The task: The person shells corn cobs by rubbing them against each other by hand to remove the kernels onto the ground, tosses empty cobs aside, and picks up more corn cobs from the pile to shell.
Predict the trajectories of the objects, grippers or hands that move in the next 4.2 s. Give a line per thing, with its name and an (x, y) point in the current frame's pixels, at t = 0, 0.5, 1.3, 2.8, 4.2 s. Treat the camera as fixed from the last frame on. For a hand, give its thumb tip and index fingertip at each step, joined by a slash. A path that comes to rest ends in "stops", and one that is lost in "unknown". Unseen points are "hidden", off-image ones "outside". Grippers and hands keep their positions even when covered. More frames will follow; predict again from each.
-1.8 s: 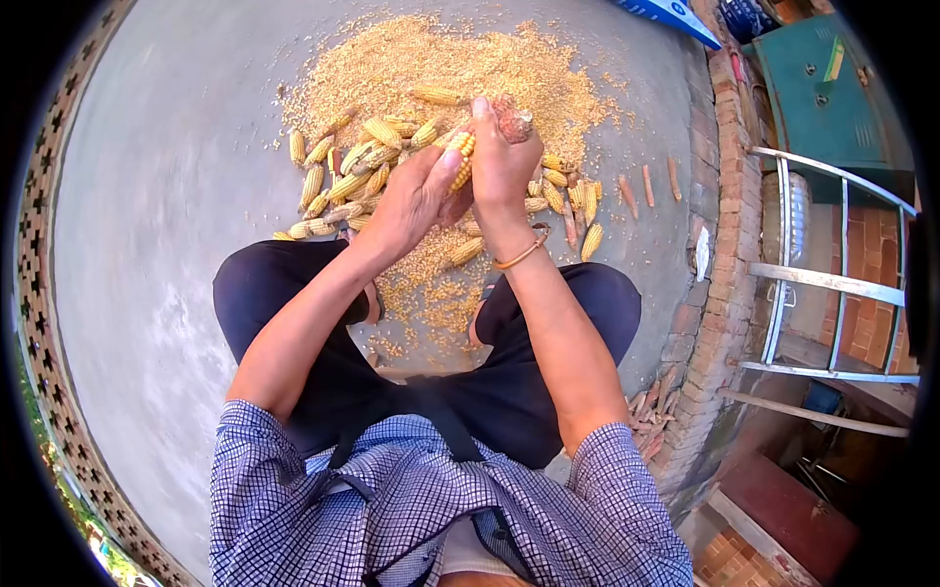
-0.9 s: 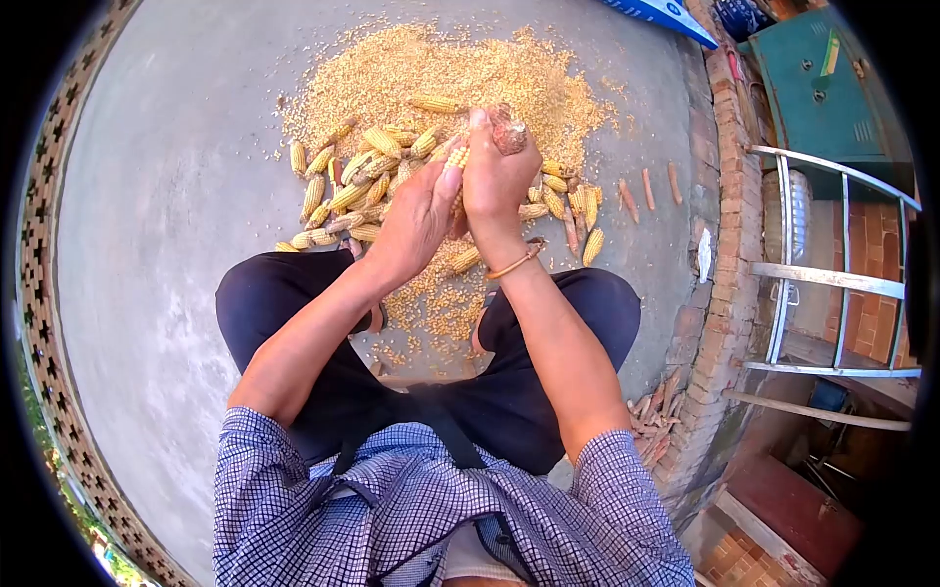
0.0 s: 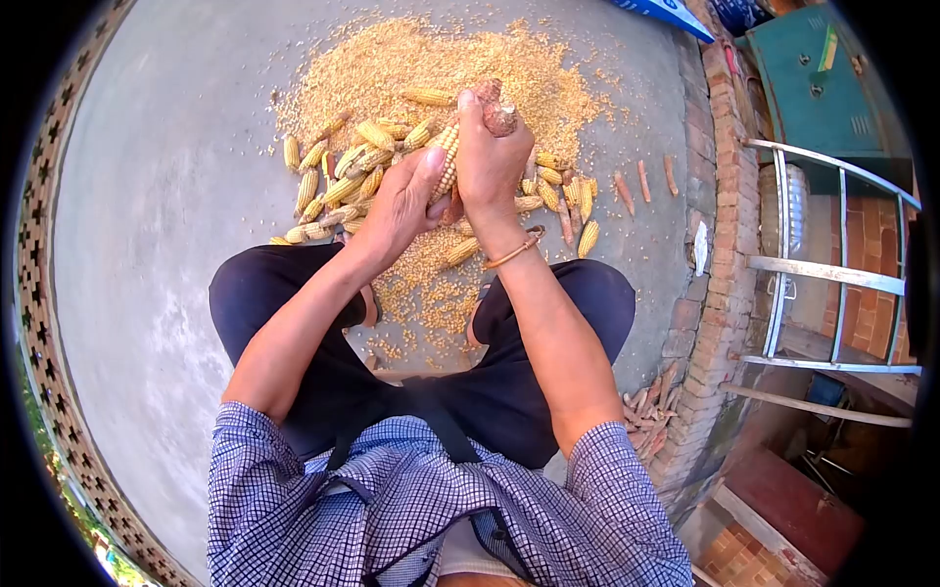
bare reddish corn cob: (496, 128) (467, 188) (474, 174) (474, 180) (458, 195)
left hand: (438, 147)/(453, 174) (448, 159)/(451, 139) (452, 159)/(461, 166) (455, 191)/(459, 167) (439, 186)/(436, 178)
right hand: (460, 100)/(462, 112) (457, 101)/(453, 113) (471, 95)/(464, 110) (465, 94)/(456, 112) (437, 112)/(438, 124)

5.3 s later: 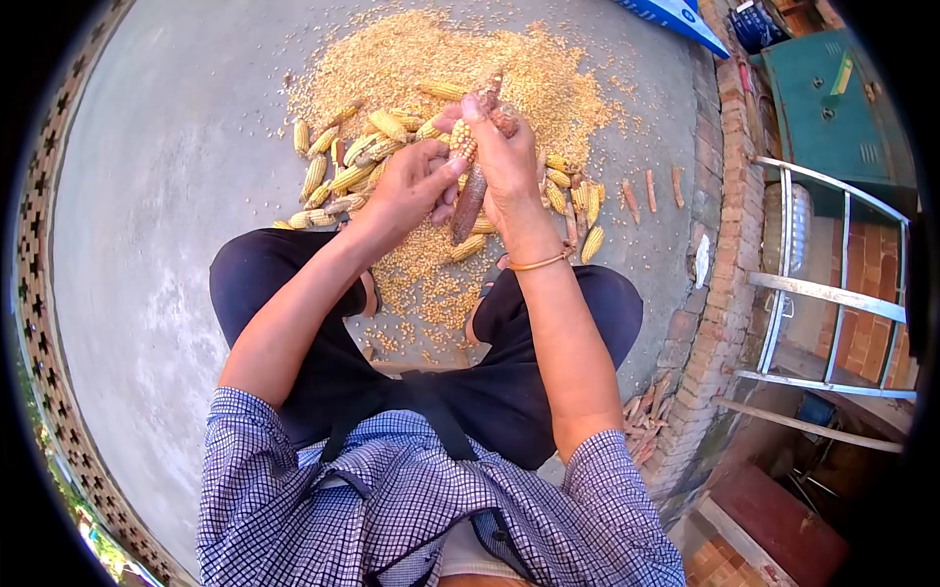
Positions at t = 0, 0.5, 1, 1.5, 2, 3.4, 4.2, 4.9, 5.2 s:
partly shelled corn cob: (466, 135) (474, 131) (467, 138) (471, 131) (475, 127) (446, 95) (459, 139) (461, 157) (464, 158)
bare reddish corn cob: (477, 185) (493, 170) (483, 187) (485, 180) (492, 171) (494, 138) (494, 177) stops
left hand: (466, 159)/(465, 169) (480, 166)/(472, 186) (472, 176)/(467, 176) (466, 148)/(461, 174) (473, 160)/(473, 178) (412, 165)/(419, 133) (460, 158)/(460, 162) (460, 167)/(485, 160) (471, 199)/(494, 168)
right hand: (471, 100)/(462, 111) (490, 90)/(486, 110) (479, 93)/(472, 110) (486, 88)/(470, 109) (478, 92)/(478, 117) (448, 128)/(464, 119) (526, 87)/(493, 89) (494, 100)/(481, 104) (491, 102)/(483, 98)

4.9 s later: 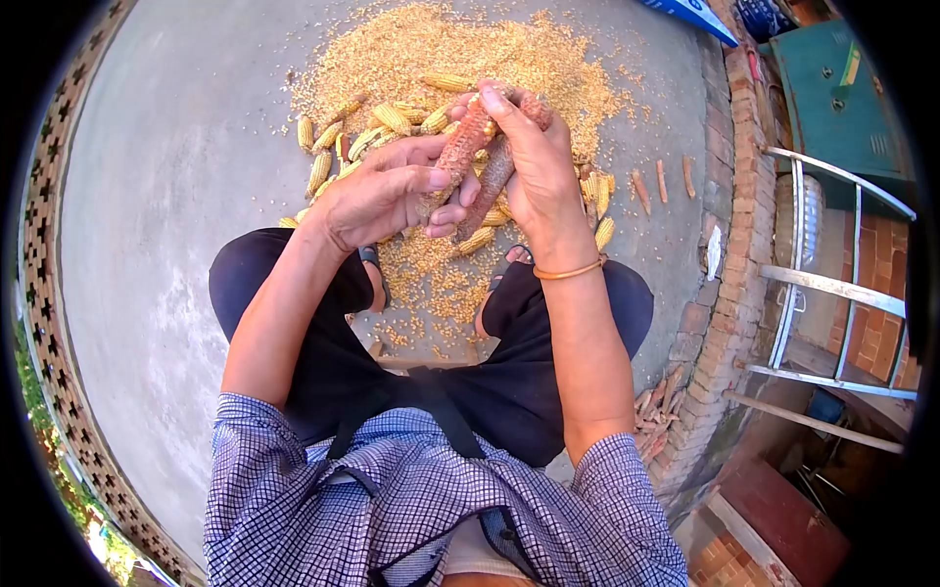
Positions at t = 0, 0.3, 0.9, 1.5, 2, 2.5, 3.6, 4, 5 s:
partly shelled corn cob: (460, 151) (462, 152) (467, 138) (494, 150) (482, 146) (475, 127) (481, 143) (481, 132) (475, 129)
left hand: (457, 162)/(485, 153) (469, 195)/(494, 161) (460, 163)/(455, 146) (485, 177)/(479, 181) (480, 179)/(454, 176) (467, 153)/(449, 157) (480, 159)/(458, 160) (472, 143)/(473, 172) (473, 149)/(463, 158)
right hand: (492, 90)/(479, 95) (489, 93)/(481, 88) (515, 76)/(487, 83) (538, 84)/(515, 102) (532, 87)/(512, 103) (520, 74)/(502, 93) (519, 80)/(499, 99) (517, 70)/(498, 93) (518, 69)/(487, 88)

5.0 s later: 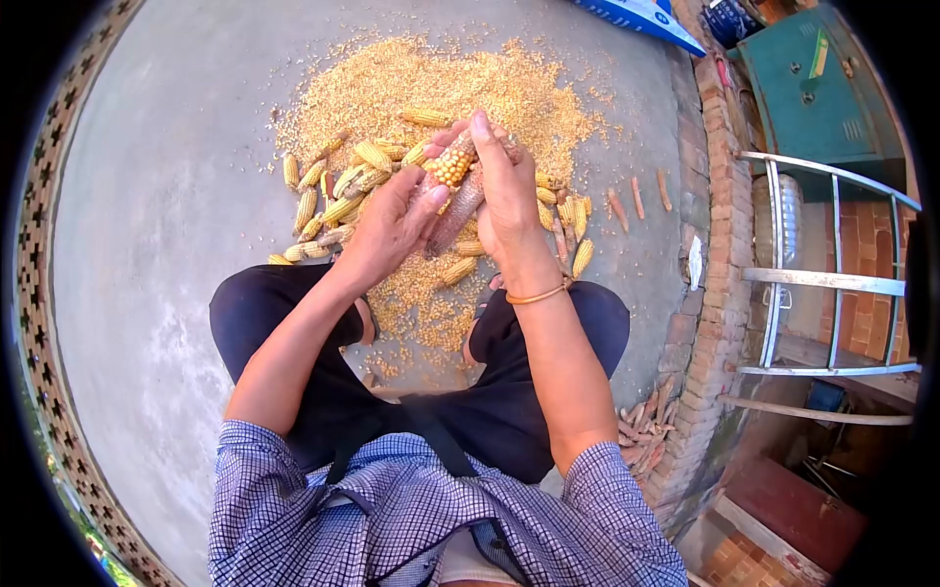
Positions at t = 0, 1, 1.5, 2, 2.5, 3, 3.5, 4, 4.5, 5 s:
partly shelled corn cob: (448, 169) (458, 180) (437, 161) (448, 182) (418, 169) (431, 165) (446, 169) (419, 172) (435, 170) (423, 160)
bare reddish corn cob: (464, 201) (504, 163) (453, 193) (497, 156) (458, 190) (452, 192) (490, 170) (463, 192) (485, 187) (472, 191)
left hand: (446, 188)/(438, 196) (458, 193)/(477, 189) (430, 185)/(419, 174) (441, 182)/(451, 198) (395, 154)/(433, 182) (432, 193)/(409, 186) (433, 171)/(452, 192) (395, 160)/(435, 181) (412, 172)/(450, 187) (415, 183)/(426, 178)
right hand: (482, 112)/(455, 131) (477, 126)/(476, 125) (472, 121)/(444, 129) (473, 123)/(467, 126) (452, 135)/(434, 141) (460, 128)/(451, 118) (478, 115)/(462, 145) (453, 144)/(449, 129) (462, 151)/(461, 137) (449, 159)/(443, 137)

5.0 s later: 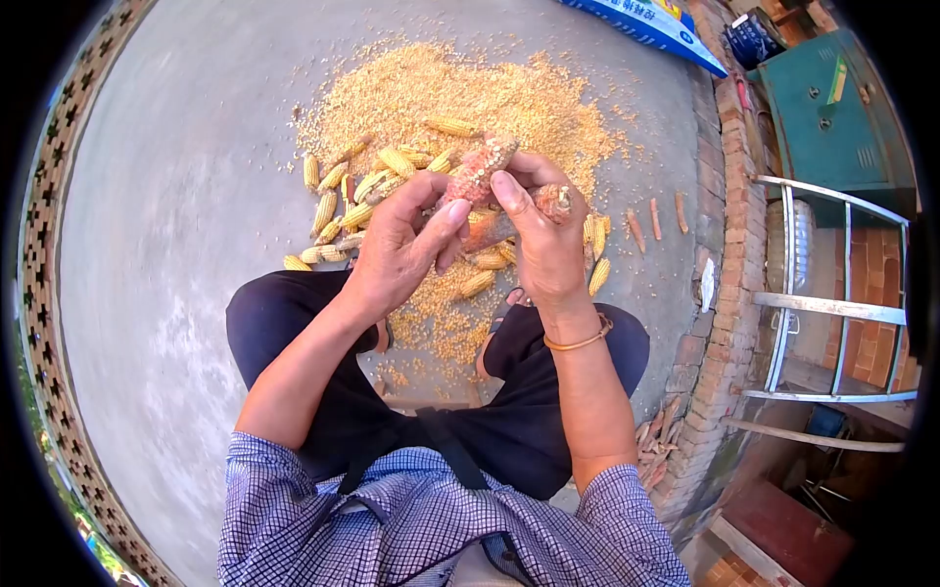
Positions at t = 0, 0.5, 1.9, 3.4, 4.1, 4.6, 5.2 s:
bare reddish corn cob: (517, 217) (511, 220) (515, 225) hidden hidden (590, 275) (581, 320)
left hand: (460, 204)/(469, 199) (460, 202)/(461, 188) (458, 214)/(444, 179) (441, 242)/(474, 209) (442, 275)/(460, 247) (445, 282)/(465, 248) (451, 282)/(473, 248)
right hand: (496, 182)/(490, 159) (493, 183)/(486, 156) (504, 183)/(496, 146) (629, 469)/(634, 467) (590, 313)/(599, 308) (579, 291)/(590, 279) (585, 290)/(589, 283)

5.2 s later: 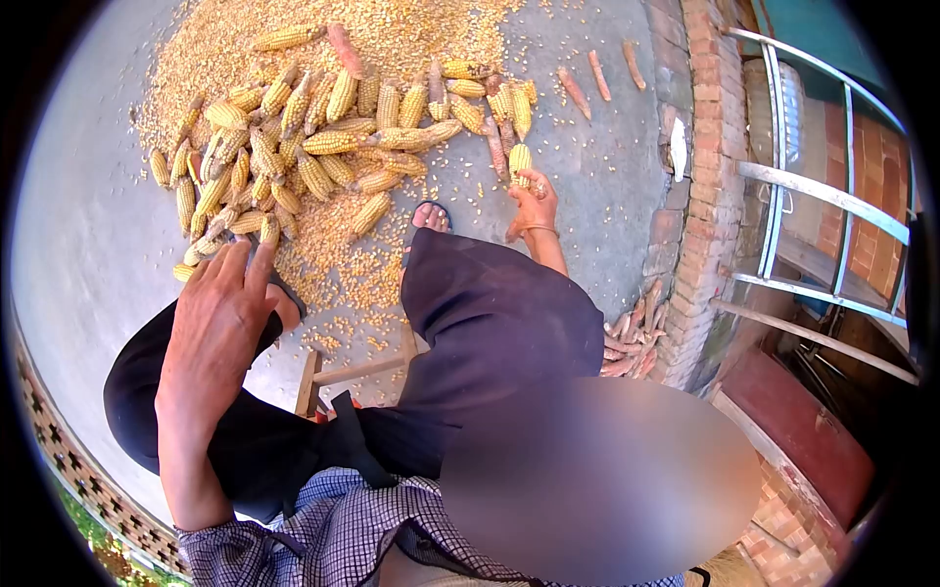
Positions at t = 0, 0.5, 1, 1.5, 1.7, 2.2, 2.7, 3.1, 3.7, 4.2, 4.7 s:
bare reddish corn cob: (515, 226) (474, 216) (532, 163) (507, 141) (510, 140) (519, 207) (664, 261) (438, 28) (540, 113) (527, 283) (527, 493)
yellow ear of corn: (520, 167) (188, 341) (263, 270) (252, 260) (250, 262) (200, 273) (73, 435) (123, 297) (130, 299) (82, 412) hidden
left hand: (259, 304)/(266, 242) (288, 255)/(282, 170) (226, 224)/(263, 198) (202, 209)/(248, 196) (204, 210)/(250, 189) (162, 205)/(217, 184) (40, 315)/(88, 242) (70, 258)/(102, 224) (81, 256)/(130, 201) (54, 289)/(97, 271) unknown
right hand: (513, 187)/(518, 175) (427, 259)/(400, 219) (518, 165)/(529, 161) (492, 155)/(507, 156) (488, 147)/(501, 161) (516, 217)/(516, 239) (648, 248)/(655, 243) (374, 46)/outside (416, 107)/(425, 88) (367, 311)/(324, 284) (496, 470)/(508, 462)

